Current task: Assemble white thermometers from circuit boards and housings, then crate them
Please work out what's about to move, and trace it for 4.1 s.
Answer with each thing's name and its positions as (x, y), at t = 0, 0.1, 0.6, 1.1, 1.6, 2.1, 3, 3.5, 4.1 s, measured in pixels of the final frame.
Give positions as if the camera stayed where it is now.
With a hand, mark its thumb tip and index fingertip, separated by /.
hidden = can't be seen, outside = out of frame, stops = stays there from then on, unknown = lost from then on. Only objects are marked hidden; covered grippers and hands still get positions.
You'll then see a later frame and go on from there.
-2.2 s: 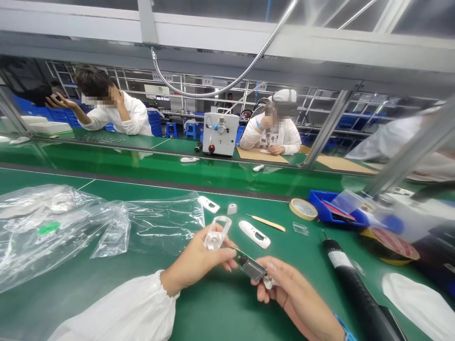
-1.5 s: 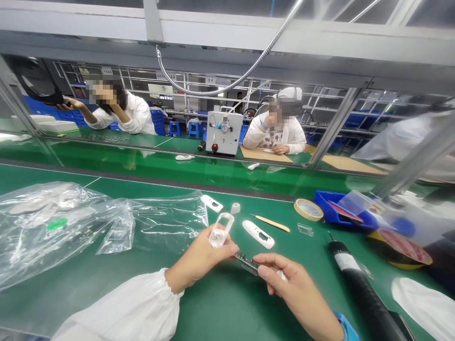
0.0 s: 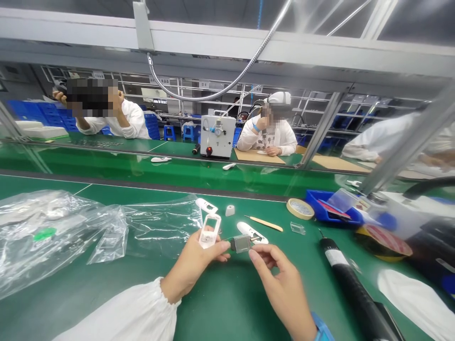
white thermometer front housing: (209, 231) (209, 232) (209, 232) (209, 233) (206, 231) (220, 277) (219, 279) (218, 280) (225, 263)
green circuit board with LCD and probe: (242, 243) (242, 243) (240, 246) (238, 243) (236, 239) (250, 261) (267, 271) (252, 265) (239, 271)
left hand: (230, 241)/(220, 242) (230, 242)/(220, 242) (229, 242)/(218, 243) (229, 242)/(216, 243) (224, 238)/(213, 239) (227, 268)/(230, 266) unknown
right hand: (252, 250)/(251, 252) (251, 248)/(252, 252) (248, 253)/(248, 261) (243, 246)/(247, 241) (264, 246)/(261, 244) (268, 249)/(267, 271) (271, 272)/(275, 275) (269, 260)/(274, 267) (254, 263)/(262, 268)

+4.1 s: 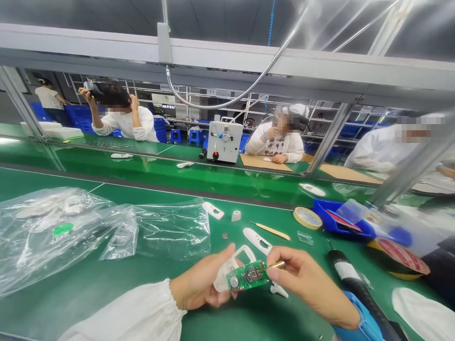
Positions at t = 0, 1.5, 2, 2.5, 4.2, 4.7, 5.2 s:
white thermometer front housing: (233, 267) (235, 274) (236, 269) (239, 263) (230, 247) (231, 254) (232, 262)
green circuit board with LCD and probe: (247, 276) (242, 270) (240, 263) (240, 261) (235, 239) (236, 245) (237, 251)
left hand: (233, 238)/(243, 272) (247, 265)/(243, 280) (247, 263)/(248, 274) (248, 278)/(244, 245) (228, 232)/(238, 242) unknown
right hand: (264, 268)/(272, 274) (255, 260)/(258, 265) (262, 257)/(268, 268) (249, 253)/(258, 272) (248, 252)/(249, 256) unknown

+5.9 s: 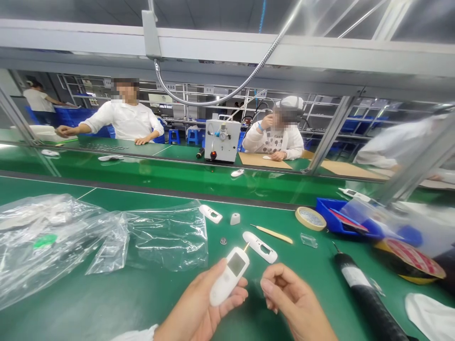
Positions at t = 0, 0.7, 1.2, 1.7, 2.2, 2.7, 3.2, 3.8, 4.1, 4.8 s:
white thermometer front housing: (229, 277) (230, 279) (231, 280) (232, 281) (230, 287) (234, 287) (232, 285) (235, 286) (234, 287) (237, 291)
green circuit board with LCD and probe: (235, 264) (237, 265) (238, 267) (239, 268) (237, 272) (240, 274) (239, 273) (242, 275) (242, 275) (244, 279)
white wiping cloth: (432, 317) (432, 317) outside (333, 340) (255, 307) (285, 297) (337, 306) (344, 309) stops
left hand: (226, 257)/(238, 267) (230, 266)/(232, 261) unknown
right hand: (260, 276)/(264, 286) (260, 295)/(260, 297) outside (339, 287)/(332, 292) (249, 278)/(241, 278) (280, 266)/(276, 264) (338, 266)/(338, 261) (255, 283)/(251, 308) (261, 296)/(262, 310) (251, 295)/(249, 305)

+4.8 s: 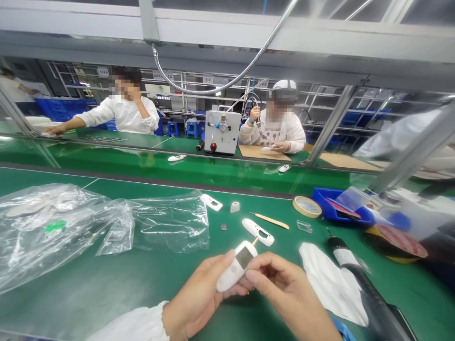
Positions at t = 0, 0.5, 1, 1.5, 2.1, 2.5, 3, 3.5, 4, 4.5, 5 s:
white thermometer front housing: (237, 266) (235, 268) (235, 268) (235, 268) (235, 268) (236, 268) (236, 270) (251, 272) (252, 275) (303, 285) (316, 291)
green circuit board with LCD and probe: (244, 257) (243, 260) (243, 260) (243, 259) (243, 260) (243, 259) (244, 260) (253, 267) (254, 269) (305, 280) (317, 287)
white wiping cloth: (332, 283) (332, 283) (332, 283) (332, 283) (332, 283) (332, 283) (332, 283) (332, 283) (332, 283) (317, 300) (310, 318)
left hand: (235, 250)/(250, 267) (232, 247)/(250, 270) (232, 247)/(249, 272) (233, 247)/(250, 271) (233, 248)/(250, 272) (233, 249)/(250, 272) (235, 249)/(249, 268) (246, 286)/(257, 256) (247, 285)/(258, 255) (310, 295)/(312, 267) (326, 312)/(319, 282)
right hand: (250, 269)/(248, 278) (249, 257)/(245, 262) (250, 256)/(246, 260) (251, 257)/(246, 261) (251, 256)/(246, 261) (252, 255)/(248, 250) (251, 246)/(261, 226) (265, 259)/(253, 249) (267, 267)/(257, 249) (299, 316)/(292, 291) (429, 333)/(398, 303)

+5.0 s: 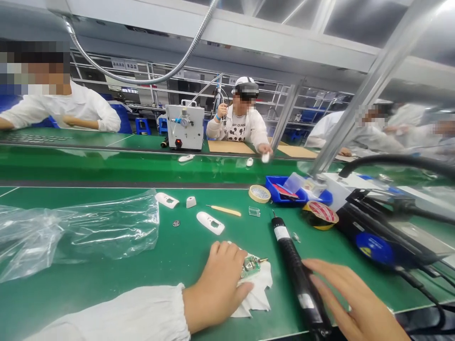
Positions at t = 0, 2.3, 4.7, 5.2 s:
white thermometer front housing: (248, 269) (246, 270) (240, 274) (249, 274)
green circuit board with LCD and probe: (250, 265) (250, 265) (241, 275) (250, 270)
black electric screwdriver: (296, 273) hidden hidden (327, 288)
left hand: (253, 285)/(253, 260) (243, 276)/(249, 273) (243, 273)/(248, 274) (253, 292)/(252, 263)

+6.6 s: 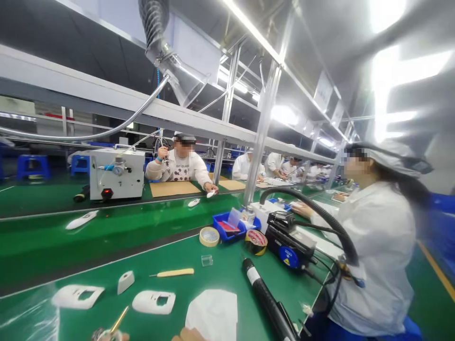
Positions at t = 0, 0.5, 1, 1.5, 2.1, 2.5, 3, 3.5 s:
white Y-shaped probe tip piece: hidden hidden (129, 305) (116, 324) outside outside outside outside

